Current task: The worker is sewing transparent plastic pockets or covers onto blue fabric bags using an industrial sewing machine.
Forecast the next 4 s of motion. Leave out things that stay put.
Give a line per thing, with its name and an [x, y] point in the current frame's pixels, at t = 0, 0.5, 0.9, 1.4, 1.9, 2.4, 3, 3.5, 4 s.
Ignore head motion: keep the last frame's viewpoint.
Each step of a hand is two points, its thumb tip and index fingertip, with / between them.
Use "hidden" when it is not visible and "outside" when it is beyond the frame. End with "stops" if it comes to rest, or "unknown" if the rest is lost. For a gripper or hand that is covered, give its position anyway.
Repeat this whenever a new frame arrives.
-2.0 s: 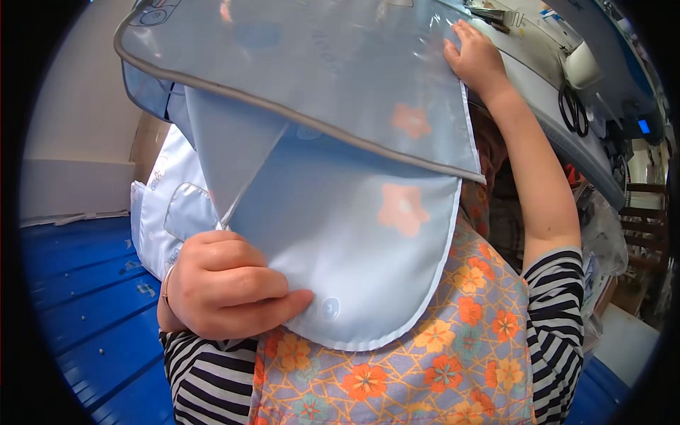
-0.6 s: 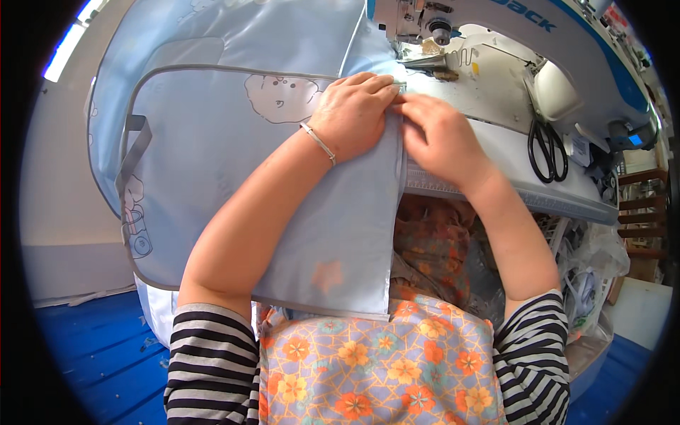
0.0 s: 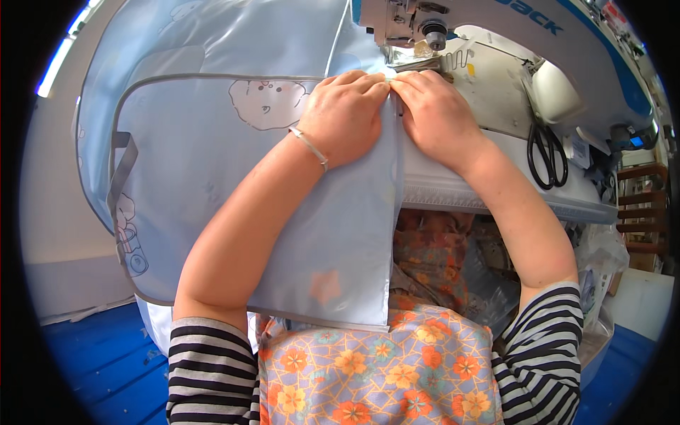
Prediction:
light blue fabric bag with clear plastic pocket: [244, 149] [244, 143] [247, 138] [227, 122] [232, 113] [235, 118] [235, 135] stops
gray webbing strap: hidden hidden hidden hidden hidden hidden [616, 249] [438, 157] [321, 73]
left hand: [372, 105]/[384, 88] [373, 98]/[384, 84] [372, 92]/[384, 70] [358, 81]/[368, 65] [357, 103]/[363, 79] [353, 105]/[362, 83] [492, 220]/[539, 179] [414, 144]/[433, 105] [286, 78]/[292, 72]
right hand: [407, 106]/[396, 84] [402, 91]/[395, 76] [407, 95]/[398, 79] [377, 254]/[359, 232] [382, 260]/[382, 251] [555, 221]/[555, 227] [576, 244]/[574, 234] [453, 138]/[434, 134] [394, 79]/[394, 85]

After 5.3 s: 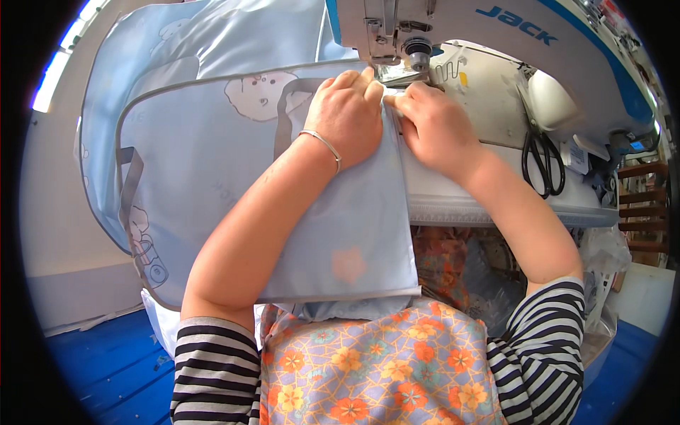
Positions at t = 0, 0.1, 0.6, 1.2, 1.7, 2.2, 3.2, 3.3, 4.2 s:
light blue fabric bag with clear plastic pocket: [242, 149] [242, 150] [249, 161] [248, 138] [241, 105] [241, 121] [240, 104] [240, 104] [226, 114]
gray webbing strap: [284, 112] [284, 114] [307, 61] [307, 61] [307, 61] [307, 61] [307, 61] [307, 61] [248, 51]
left hand: [372, 106]/[372, 90] [372, 109]/[375, 86] [152, 263]/[152, 254] [130, 206]/[133, 198] [109, 131]/[112, 124] [92, 217]/[82, 203] [365, 120]/[380, 95] [366, 117]/[380, 93] [334, 98]/[336, 86]
right hand: [408, 120]/[391, 105] [413, 142]/[390, 119] [416, 218]/[396, 201] [404, 181]/[390, 167] [395, 137]/[385, 122] [385, 220]/[362, 202] [386, 217]/[370, 195] [386, 212]/[370, 191] [350, 92]/[343, 85]

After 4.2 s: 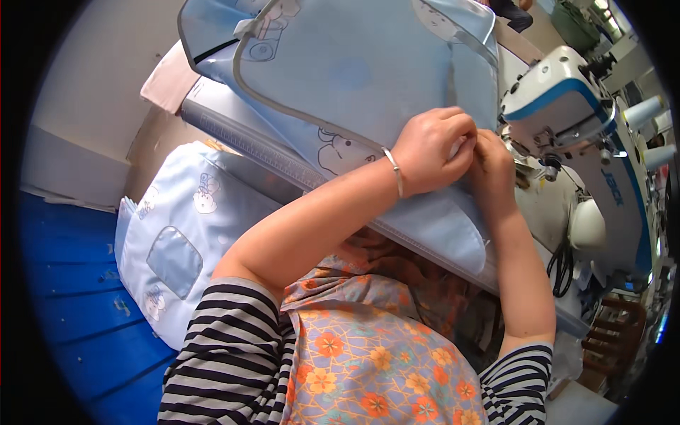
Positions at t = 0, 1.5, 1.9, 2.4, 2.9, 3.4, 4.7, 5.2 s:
light blue fabric bag with clear plastic pocket: [351, 90] [396, 105] [402, 88] [405, 82] [392, 85] [403, 82] [428, 43] [417, 77]
left hand: [462, 146]/[468, 137] [466, 187]/[480, 177] [476, 179]/[484, 171] [471, 169]/[485, 164] [466, 171]/[481, 163] [469, 159]/[483, 155] [422, 160]/[420, 152] [373, 191]/[393, 179]
right hand: [467, 146]/[464, 136] [444, 273]/[437, 250] [443, 256]/[439, 235] [472, 233]/[461, 215] [493, 178]/[489, 160] [494, 181]/[492, 164] [471, 195]/[470, 174] [459, 234]/[454, 225]

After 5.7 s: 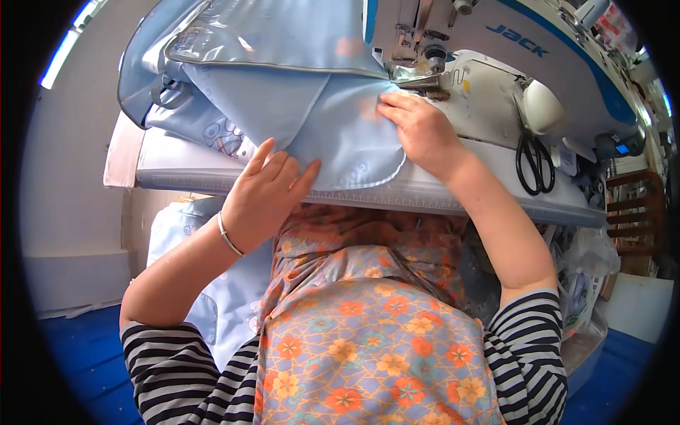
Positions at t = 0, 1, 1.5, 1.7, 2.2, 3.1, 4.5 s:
light blue fabric bag with clear plastic pocket: [271, 85] [265, 81] [266, 90] [265, 85] [253, 57] [221, 140] [238, 125]
left hand: [293, 188]/[314, 161] [308, 137]/[320, 116] [366, 152]/[365, 149] [382, 141]/[383, 136] [222, 62]/[219, 56] [358, 205]/[385, 171] [389, 186]/[398, 151]
right hand: [402, 122]/[382, 110] [391, 126]/[381, 105] [390, 122]/[381, 101] [396, 123]/[388, 108] [394, 122]/[386, 109] [397, 186]/[379, 169] [408, 121]/[400, 110]

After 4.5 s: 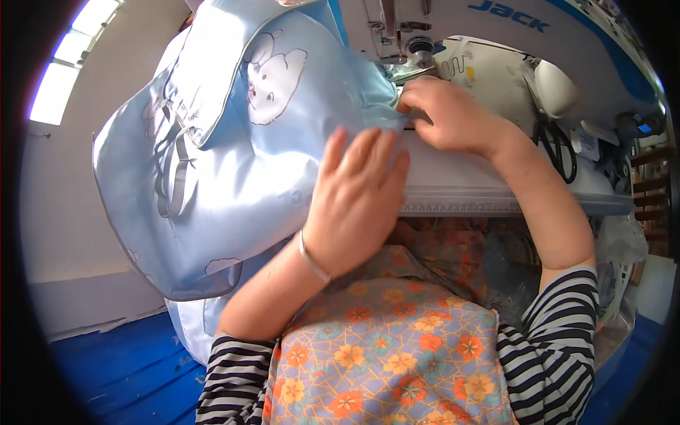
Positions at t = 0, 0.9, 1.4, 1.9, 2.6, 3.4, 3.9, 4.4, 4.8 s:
light blue fabric bag with clear plastic pocket: [239, 149] [230, 152] [247, 143] [246, 120] [235, 119] [255, 135] [246, 114] [232, 98] [230, 131]
left hand: [395, 194]/[399, 158] [383, 167]/[392, 106] [388, 155]/[389, 125] [363, 127]/[378, 106] [310, 210]/[313, 172] [235, 148]/[217, 120] [234, 104]/[220, 76] [253, 117]/[235, 87] [200, 195]/[204, 176]
right hand: [411, 121]/[401, 109] [423, 162]/[413, 158] [433, 144]/[421, 137] [412, 135]/[404, 129] [341, 88]/[350, 78] [387, 244]/[375, 225] [376, 203]/[370, 179] [354, 96]/[351, 89] [390, 234]/[376, 222]

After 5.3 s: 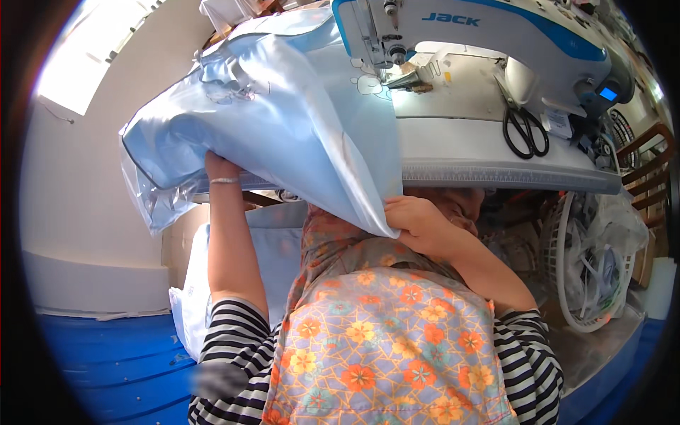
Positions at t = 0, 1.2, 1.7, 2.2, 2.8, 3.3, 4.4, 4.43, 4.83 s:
light blue fabric bag with clear plastic pocket: [276, 117] [279, 98] [272, 153] [267, 154] [272, 137] [295, 120] stops
left hand: [215, 139]/[222, 127] [252, 111]/[250, 91] [244, 223]/[246, 211] [349, 210]/[356, 180] [342, 148]/[347, 130] [366, 137]/[377, 116] [363, 135]/[373, 115] unknown
right hand: [389, 231]/[378, 224] [380, 176]/[365, 163] [380, 199]/[367, 182] [381, 193]/[370, 182] [390, 169]/[372, 155] [558, 221]/[558, 220] [585, 261]/[592, 255] [586, 262]/[592, 258] [595, 285]/[600, 280]

